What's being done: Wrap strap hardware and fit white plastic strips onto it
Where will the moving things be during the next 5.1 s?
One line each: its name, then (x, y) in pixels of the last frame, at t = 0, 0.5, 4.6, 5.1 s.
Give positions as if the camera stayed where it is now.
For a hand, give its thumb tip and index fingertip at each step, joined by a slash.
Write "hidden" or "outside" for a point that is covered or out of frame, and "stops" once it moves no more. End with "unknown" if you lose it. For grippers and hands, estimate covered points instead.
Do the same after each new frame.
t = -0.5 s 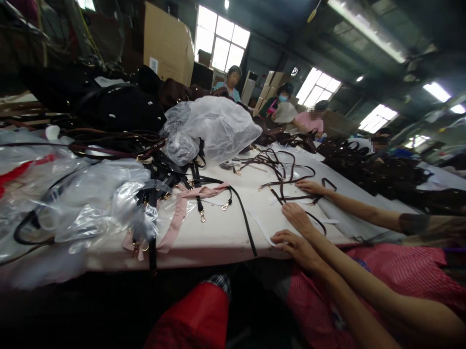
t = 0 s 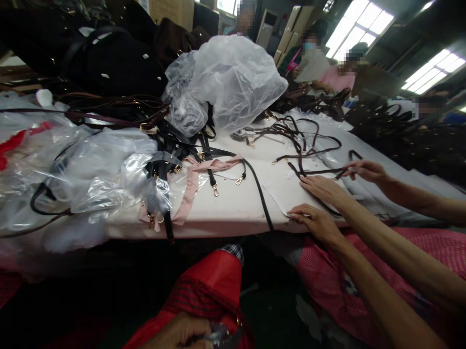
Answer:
coiled dark strap in clear plastic wrap: hidden (218, 316) (214, 338) (220, 313)
white plastic strip: (277, 203) (278, 203) (209, 292) (222, 287)
right hand: (290, 215)/(288, 216) (290, 214)/(287, 214) (228, 301)/(228, 309) (238, 301)/(230, 295)

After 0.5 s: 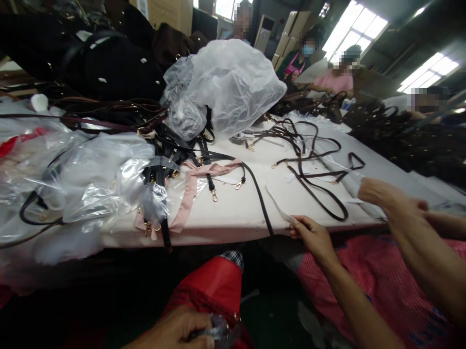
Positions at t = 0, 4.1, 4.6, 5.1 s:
coiled dark strap in clear plastic wrap: (217, 331) outside (219, 325) (220, 317)
white plastic strip: (279, 207) (208, 302) (221, 297) (213, 285)
left hand: (221, 342)/outside outside (217, 316)/(216, 318) (217, 312)/(217, 317)
right hand: (292, 219)/(288, 219) (228, 311)/(229, 319) (239, 313)/(230, 305) (230, 286)/(227, 300)

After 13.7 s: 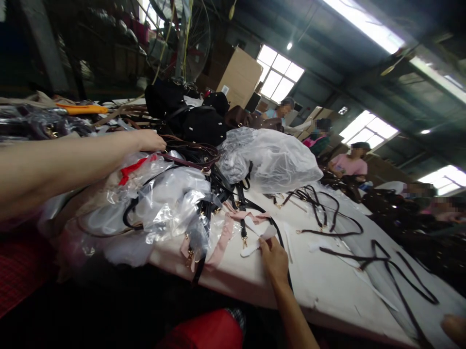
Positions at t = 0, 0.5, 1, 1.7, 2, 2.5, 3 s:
white plastic strip: (267, 234) (263, 243) (288, 279) outside outside outside outside
right hand: (262, 240)/(260, 242) (257, 249)/(252, 249) (271, 278)/(268, 273) outside outside unknown

